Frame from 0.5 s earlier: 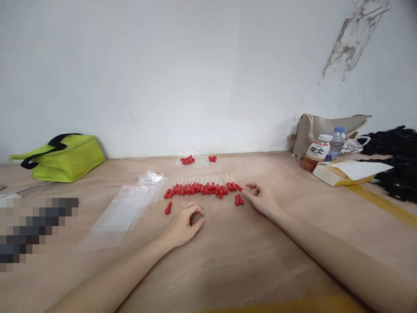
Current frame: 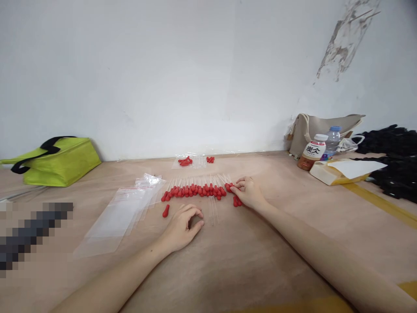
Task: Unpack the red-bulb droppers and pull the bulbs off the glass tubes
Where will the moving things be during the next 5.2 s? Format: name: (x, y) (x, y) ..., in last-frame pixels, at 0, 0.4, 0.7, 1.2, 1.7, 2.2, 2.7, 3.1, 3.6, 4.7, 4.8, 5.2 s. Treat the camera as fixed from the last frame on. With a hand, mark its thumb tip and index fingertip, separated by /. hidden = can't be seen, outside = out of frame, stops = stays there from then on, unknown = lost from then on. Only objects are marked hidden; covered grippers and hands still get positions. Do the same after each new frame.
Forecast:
red dropper bulb: (232, 187) (226, 203) (221, 216) (221, 216) (219, 220) (241, 202) (242, 193) (242, 199) stops
clear glass tube: hidden (211, 195) (209, 215) (212, 216) (211, 219) (198, 208) (202, 201) (209, 211) (210, 212) (210, 212) hidden hidden
red dropper bulb: (238, 189) (238, 189) (238, 189) (238, 189) (238, 189) (238, 189) (238, 189) (238, 189) (238, 189) (237, 178) (233, 186) (219, 215)
clear glass tube: hidden hidden hidden hidden hidden hidden hidden hidden hidden (227, 167) (221, 179) (211, 217)
left hand: (201, 221)/(203, 220) (197, 211)/(194, 191) (206, 221)/(210, 213) (208, 220)/(212, 217) (207, 221)/(210, 221) (195, 213)/(198, 212) (198, 207)/(204, 204) (212, 221)/(213, 212) (202, 215)/(205, 214) (200, 214)/(202, 213) (198, 211)/(197, 204) (205, 218)/(210, 215)
right hand: (232, 186)/(234, 190) (232, 206)/(228, 204) (229, 217)/(223, 214) (221, 218)/(220, 214) (222, 220)/(223, 221) (240, 202)/(235, 200) (245, 196)/(245, 194) (242, 197)/(243, 198) (245, 194)/(247, 192) (239, 181)/(240, 183) (236, 189)/(237, 188) (224, 214)/(218, 212)

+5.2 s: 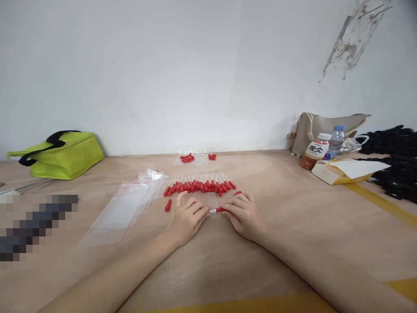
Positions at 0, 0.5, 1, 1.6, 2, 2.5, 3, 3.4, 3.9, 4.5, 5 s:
red dropper bulb: (220, 210) (218, 215) (219, 217) (236, 189) (241, 185) (235, 195) (233, 197) (229, 197) stops
clear glass tube: (212, 211) (211, 216) (211, 217) (201, 202) (205, 198) (210, 205) (211, 207) (211, 207) (211, 207) hidden hidden
red dropper bulb: (233, 185) (233, 185) (233, 185) (233, 185) (233, 185) (233, 185) (233, 185) (233, 185) (234, 181) (221, 209) (216, 216)
clear glass tube: hidden hidden hidden hidden hidden hidden hidden hidden (227, 175) (211, 210) (209, 217)
left hand: (206, 212)/(211, 209) (205, 215)/(208, 217) (206, 216)/(208, 218) (196, 205)/(200, 203) (201, 204)/(206, 201) (214, 216)/(212, 204) (211, 224)/(211, 204) (210, 222)/(211, 203) (210, 222)/(211, 204) (205, 214)/(209, 208) (206, 219)/(207, 219)
right hand: (226, 209)/(220, 207) (222, 216)/(222, 217) (224, 217)/(223, 219) (241, 195)/(236, 189) (242, 189)/(243, 188) (233, 197)/(235, 196) (232, 200)/(233, 196) (238, 184)/(239, 187) (231, 178)/(237, 183) (226, 209)/(222, 209) (220, 216)/(219, 216)

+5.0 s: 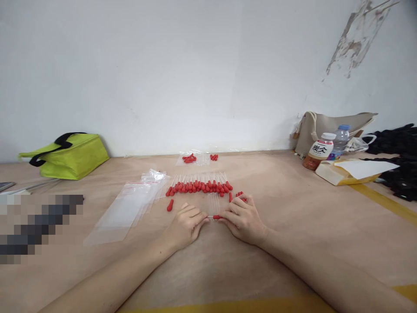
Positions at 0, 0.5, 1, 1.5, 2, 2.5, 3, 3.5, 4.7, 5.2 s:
red dropper bulb: (218, 217) (219, 222) (236, 193) (238, 193) (236, 196) (235, 197) (234, 197) (234, 197) hidden hidden
clear glass tube: (210, 217) (211, 222) (202, 202) (201, 198) (208, 205) (209, 207) (209, 207) hidden hidden hidden
red dropper bulb: hidden hidden hidden hidden hidden hidden hidden (229, 181) (219, 215) (236, 201)
clear glass tube: hidden hidden hidden hidden hidden hidden hidden hidden (211, 216) (200, 204)
left hand: (207, 219)/(208, 219) (208, 222)/(209, 223) (195, 208)/(201, 201) (197, 204)/(204, 203) (213, 216)/(211, 202) (209, 223)/(208, 200) (209, 220)/(209, 199) (209, 220)/(210, 200) (206, 216)/(209, 218) (195, 208)/(198, 208)
right hand: (221, 216)/(220, 216) (227, 219)/(222, 222) (241, 197)/(235, 192) (237, 194)/(238, 195) (234, 198)/(238, 198) (235, 201)/(236, 199) (235, 182)/(237, 186) (229, 183)/(232, 183) (222, 216)/(223, 216) (239, 203)/(236, 205)

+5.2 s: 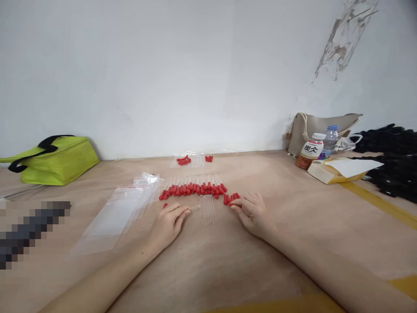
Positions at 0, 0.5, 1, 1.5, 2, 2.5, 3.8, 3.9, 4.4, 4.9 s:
red dropper bulb: (231, 203) (241, 187) (236, 194) (238, 196) (238, 196) (238, 196) hidden hidden hidden hidden
clear glass tube: (195, 208) (195, 198) (203, 207) (203, 209) hidden hidden hidden hidden hidden hidden
red dropper bulb: hidden hidden hidden hidden hidden (202, 185) (179, 207) (169, 197) (156, 203) (160, 209)
clear glass tube: hidden hidden hidden hidden hidden hidden (222, 200) (223, 200) (217, 203) (215, 207)
left hand: (189, 212)/(193, 212) (187, 207)/(196, 198) (203, 213)/(206, 205) (198, 210)/(200, 205) (218, 188)/(210, 187) (208, 184)/(205, 188) (174, 209)/(178, 207) (167, 202)/(171, 197) (157, 204)/(152, 204) (159, 201)/(154, 205)
right hand: (234, 205)/(231, 207) (243, 191)/(243, 186) (236, 194)/(236, 196) (239, 191)/(238, 195) (242, 190)/(241, 194) (241, 190)/(240, 190) (236, 205)/(231, 204) (233, 204)/(228, 202) (223, 208)/(220, 207) (219, 207)/(217, 207)

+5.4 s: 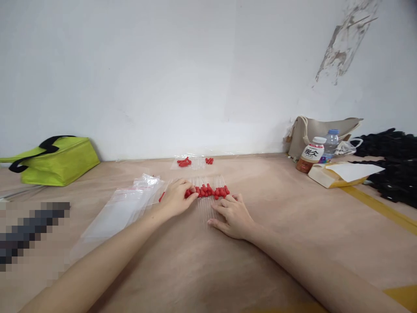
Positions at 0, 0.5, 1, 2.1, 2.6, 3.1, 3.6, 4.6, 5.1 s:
red dropper bulb: hidden hidden (230, 181) (198, 232) (197, 232) (151, 196) (157, 210) hidden hidden
clear glass tube: hidden hidden (237, 173) (208, 232) (207, 231) (217, 195) (212, 207) (214, 212) hidden
red dropper bulb: hidden hidden hidden hidden hidden hidden hidden (169, 191) (189, 207)
left hand: (197, 193)/(195, 195) (235, 189)/(226, 184) (229, 182)/(224, 184) (197, 233)/(195, 236) (193, 232)/(195, 236) (150, 198)/(154, 196) (159, 204)/(156, 204) (177, 190)/(170, 193) (182, 209)/(183, 209)
right hand: (209, 222)/(213, 210) (247, 184)/(247, 192) (245, 186)/(253, 174) (216, 230)/(215, 232) (219, 231)/(217, 233) (224, 199)/(221, 201) (214, 208)/(213, 205) (234, 197)/(233, 200) (224, 214)/(223, 193)

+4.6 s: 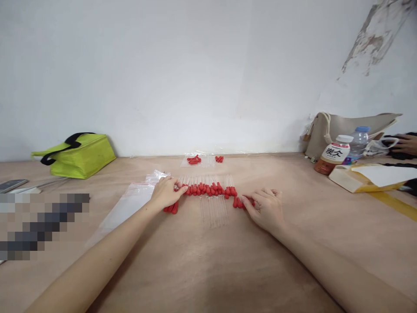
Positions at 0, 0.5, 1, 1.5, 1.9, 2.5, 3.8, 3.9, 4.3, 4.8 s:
red dropper bulb: (179, 187) (200, 204) (208, 217) (197, 217) (162, 187) (163, 203) hidden hidden hidden (165, 205)
clear glass tube: hidden (217, 195) (220, 218) (225, 220) (224, 198) (212, 205) hidden hidden hidden hidden
red-bulb glass dropper: hidden hidden hidden hidden hidden hidden hidden (194, 188) (199, 200) (216, 223)
left hand: (187, 186)/(180, 190) (192, 206)/(193, 206) (208, 221)/(211, 212) (196, 219)/(199, 221) (164, 189)/(166, 188) (170, 200)/(165, 202) (195, 191)/(196, 189) (193, 188)/(195, 188) (192, 208)/(195, 204) (205, 230)/(213, 224)
right hand: (246, 196)/(244, 200) (235, 213)/(235, 192) (226, 218)/(224, 218) (233, 219)/(231, 220) (233, 202)/(226, 201) (213, 210)/(218, 212) (248, 202)/(247, 207) (249, 202)/(247, 207) (241, 211)/(239, 193) (230, 223)/(224, 216)

